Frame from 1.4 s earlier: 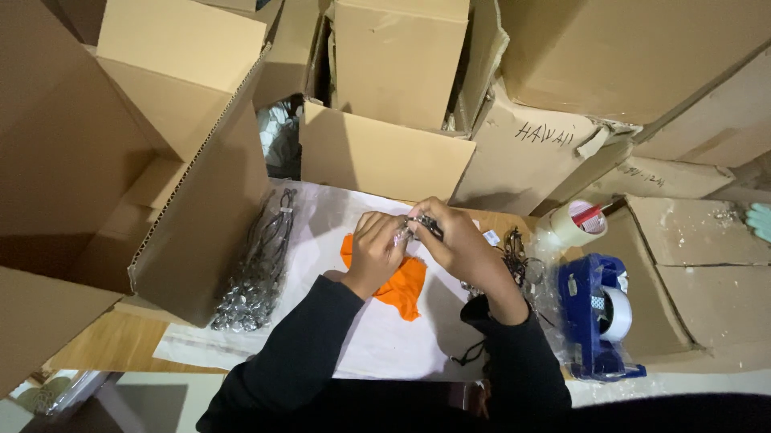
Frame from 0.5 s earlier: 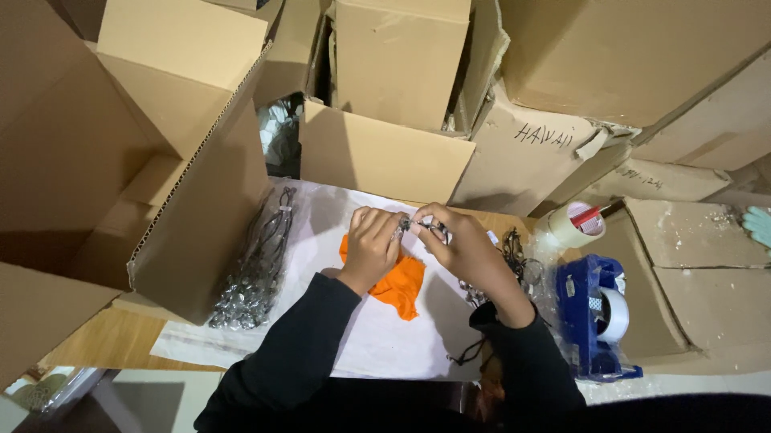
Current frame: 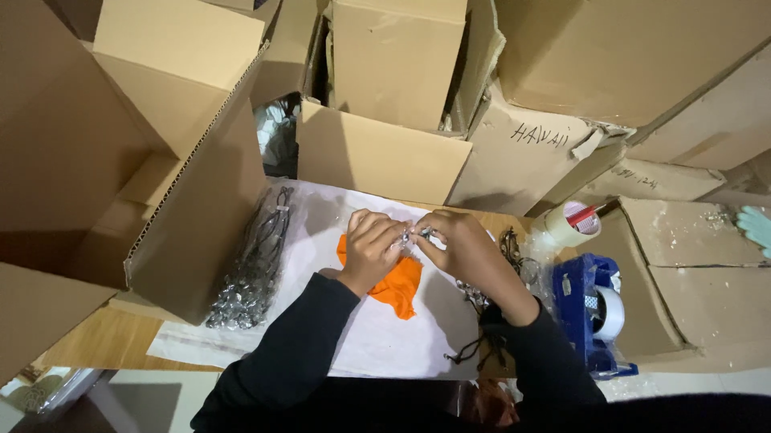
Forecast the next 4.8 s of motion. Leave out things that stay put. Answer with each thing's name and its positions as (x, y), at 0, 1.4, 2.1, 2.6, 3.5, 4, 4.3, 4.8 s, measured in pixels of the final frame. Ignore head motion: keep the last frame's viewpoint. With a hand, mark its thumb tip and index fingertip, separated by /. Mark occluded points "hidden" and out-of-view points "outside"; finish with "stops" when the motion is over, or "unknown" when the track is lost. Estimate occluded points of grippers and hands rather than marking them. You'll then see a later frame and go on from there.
small clear plastic bag: (401, 239) (405, 238) (399, 233) (399, 231) (380, 214) (389, 213) (409, 238) (403, 226)
left hand: (403, 231)/(408, 230) (405, 234)/(412, 223) (396, 225)/(407, 212) (397, 227)/(407, 211) (374, 209)/(383, 194) (380, 215)/(390, 198) (405, 237)/(418, 223) (398, 231)/(408, 215)
right hand: (417, 238)/(416, 234) (418, 232)/(421, 213) (426, 268)/(424, 262) (402, 259)/(399, 260) (454, 246)/(450, 257) (457, 284)/(457, 250) (422, 291)/(423, 246) (430, 249)/(420, 232)

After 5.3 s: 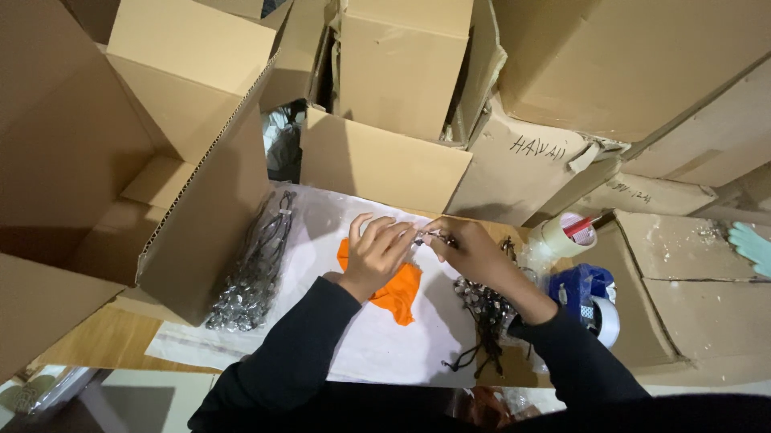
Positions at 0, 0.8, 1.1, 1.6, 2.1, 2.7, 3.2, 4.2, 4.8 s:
black cord bracelet with silver beads: (428, 237) (434, 231) (430, 235) (427, 236) (423, 247) (418, 253) (433, 243) (560, 227) (479, 281)
small clear plastic bag: (413, 238) (418, 241) (417, 242) (416, 242) (411, 251) (409, 254) (419, 245) (488, 237) (442, 300)
left hand: (408, 237)/(416, 230) (416, 246)/(420, 247) (416, 246)/(423, 249) (414, 248)/(422, 225) (410, 254)/(406, 240) (413, 253)/(409, 245) (428, 258)/(418, 226) (425, 258)/(429, 270) (448, 320)/(456, 258)
right hand: (427, 240)/(420, 234) (435, 231)/(438, 238) (429, 234)/(433, 236) (428, 240)/(434, 228) (419, 250)/(419, 239) (416, 254)/(411, 244) (445, 246)/(444, 229) (585, 224)/(578, 216) (486, 276)/(484, 268)

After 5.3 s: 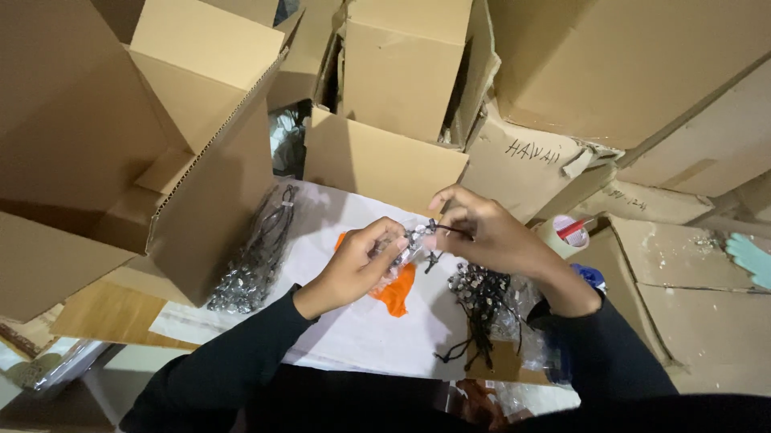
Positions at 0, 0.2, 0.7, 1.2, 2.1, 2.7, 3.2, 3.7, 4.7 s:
black cord bracelet with silver beads: (420, 237) (421, 241) (418, 245) (413, 264) (436, 269) (455, 260) (437, 258) (438, 266) (416, 273)
small clear plastic bag: (399, 256) (401, 258) (402, 264) (403, 271) (407, 280) (459, 309) (416, 298) (390, 319) (385, 306)
left hand: (402, 246)/(408, 248) (404, 247)/(408, 251) (405, 258)/(410, 259) (416, 274)/(420, 271) (398, 291)/(411, 275) (397, 277)/(397, 244) (431, 276)/(446, 259) (433, 267)/(451, 269) (419, 249)/(419, 278)
right hand: (437, 240)/(428, 209) (435, 255)/(429, 216) (446, 236)/(432, 229) (429, 253)/(419, 254) (457, 252)/(463, 249) (459, 256)/(462, 252) (437, 258)/(440, 255) (450, 254)/(452, 245) (429, 273)/(428, 270)

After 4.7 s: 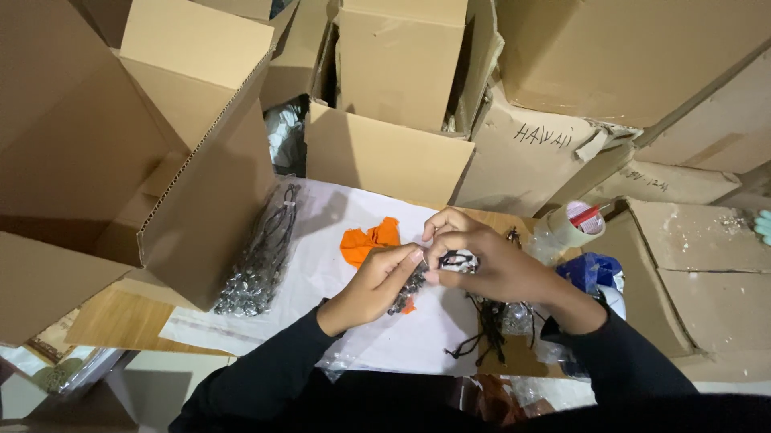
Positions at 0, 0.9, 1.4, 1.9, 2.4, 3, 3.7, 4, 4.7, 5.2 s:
black cord bracelet with silver beads: (417, 277) (436, 247) (421, 279) (425, 277) (410, 274) (407, 285) (403, 284) (404, 283) (378, 306) (379, 300)
small clear plastic bag: (385, 313) (436, 250) (432, 262) (436, 257) (418, 257) (418, 264) (415, 262) (415, 258) (380, 298) (381, 293)
left hand: (419, 251)/(422, 280) (369, 243)/(381, 234) (369, 247)/(375, 239) (424, 298)/(420, 294) (413, 292)/(407, 297) (407, 280)/(416, 278) (403, 284)/(412, 285) (400, 285)/(407, 281) (387, 269)/(390, 264) (375, 267)/(384, 271)
right hand: (430, 277)/(429, 274) (466, 230)/(467, 223) (489, 230)/(487, 224) (503, 206)/(509, 203) (440, 223)/(439, 212) (428, 248)/(482, 191) (420, 274)/(420, 241) (423, 261)/(423, 226) (414, 274)/(414, 264) (416, 272)/(402, 274)

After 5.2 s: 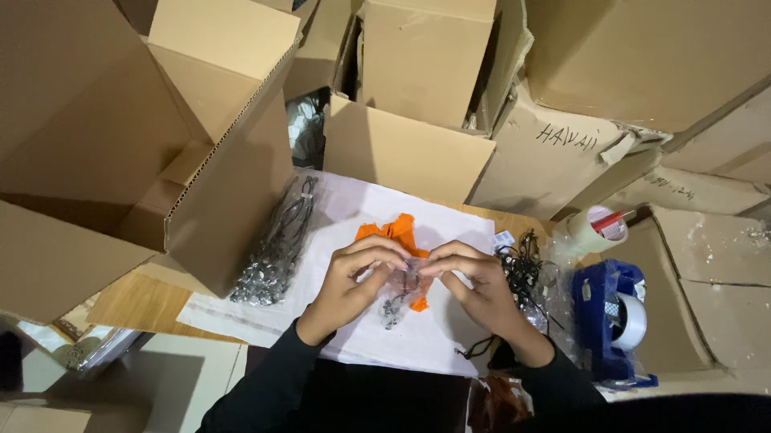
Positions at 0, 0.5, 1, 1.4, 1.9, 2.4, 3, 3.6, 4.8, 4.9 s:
black cord bracelet with silver beads: (399, 297) (394, 299) (400, 281) (403, 281) (389, 289) stops
small clear plastic bag: (401, 290) (395, 290) (400, 275) (403, 276) (387, 276) (380, 271) stops
left hand: (397, 263)/(405, 268) (401, 269)/(388, 241) (395, 259)/(401, 253) (395, 263)/(407, 251) (374, 264)/(379, 249) (368, 258)/(367, 250) stops
right hand: (437, 271)/(423, 273) (414, 273)/(434, 246) (419, 260)/(428, 257) (414, 266)/(421, 267) (557, 298)/(570, 295) (655, 365)/(632, 365) (669, 374)/(669, 375) (666, 386)/(666, 399) (662, 392)/(652, 408) (660, 392)/(651, 408)

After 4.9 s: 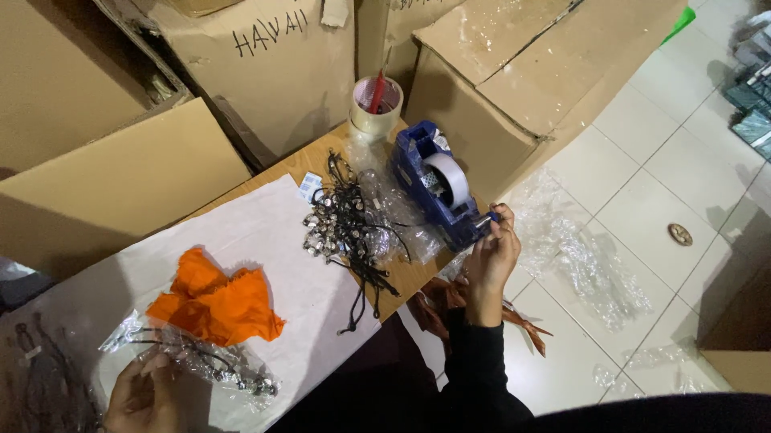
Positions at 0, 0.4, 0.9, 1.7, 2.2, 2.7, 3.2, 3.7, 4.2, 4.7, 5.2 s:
black cord bracelet with silver beads: (210, 360) (209, 358) (209, 359) (209, 360) (207, 360) (209, 361) (208, 361) (210, 360) (196, 373) (180, 389) (168, 401)
small clear plastic bag: (190, 354) (190, 352) (191, 353) (190, 354) (190, 354) (191, 354) (191, 354) (192, 353) (184, 367) (169, 380) (158, 391)
piece of clear tape: hidden hidden hidden hidden hidden hidden hidden (484, 250) (346, 301) (176, 371) (164, 379)
left hand: (159, 358)/(153, 353) (161, 355)/(156, 352) (163, 361)/(154, 353) (161, 357)/(154, 355) (160, 359)/(153, 354) (161, 357)/(157, 355) (162, 355)/(155, 351) (160, 360)/(157, 352) (141, 376)/(139, 359) (141, 380)/(139, 366) (135, 388)/(130, 374)
right hand: (493, 224)/(495, 244) (490, 223)/(485, 236) (491, 226)/(486, 243) (487, 229)/(484, 242) (487, 227)/(484, 240) (487, 228)/(482, 239) (485, 227)/(486, 244) (479, 251)/(472, 257) (344, 307)/(355, 307) (179, 385)/(187, 367) (171, 392)/(192, 386)

